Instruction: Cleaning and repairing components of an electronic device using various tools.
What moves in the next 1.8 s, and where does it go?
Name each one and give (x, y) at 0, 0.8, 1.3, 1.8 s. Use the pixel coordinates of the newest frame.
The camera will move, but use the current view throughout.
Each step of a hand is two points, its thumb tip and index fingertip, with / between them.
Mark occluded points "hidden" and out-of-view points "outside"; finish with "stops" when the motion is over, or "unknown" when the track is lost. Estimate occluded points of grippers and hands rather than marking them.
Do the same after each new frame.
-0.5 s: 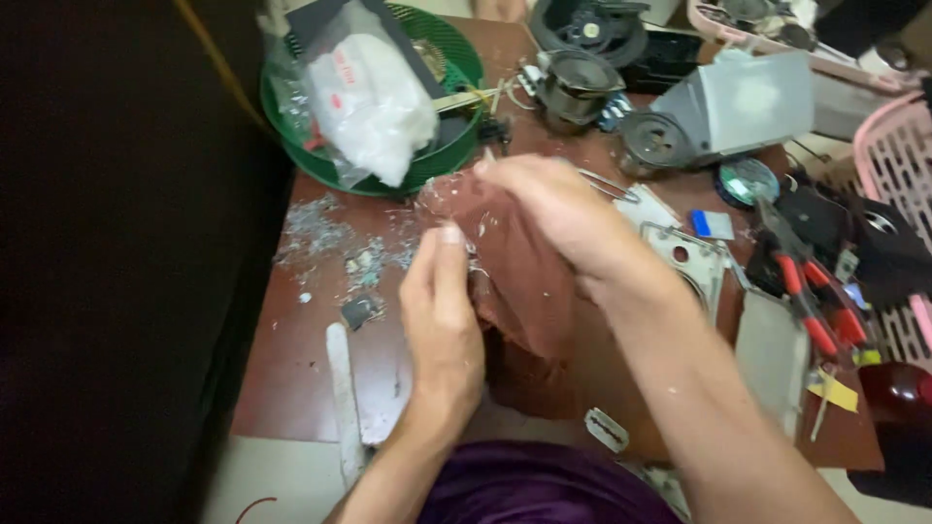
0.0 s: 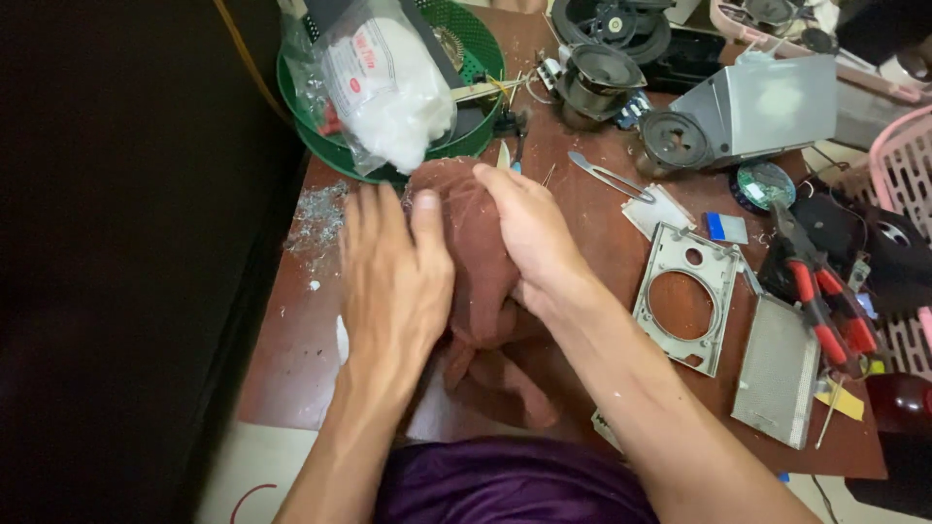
reddish-brown cloth: (478, 269) (485, 246) (509, 278) (510, 309)
left hand: (424, 202)/(402, 194) (461, 214)/(441, 153) (420, 199)/(393, 167) (434, 192)/(473, 217)
right hand: (478, 172)/(456, 184) (507, 146)/(450, 167) (505, 187)/(473, 207) (481, 238)/(460, 223)

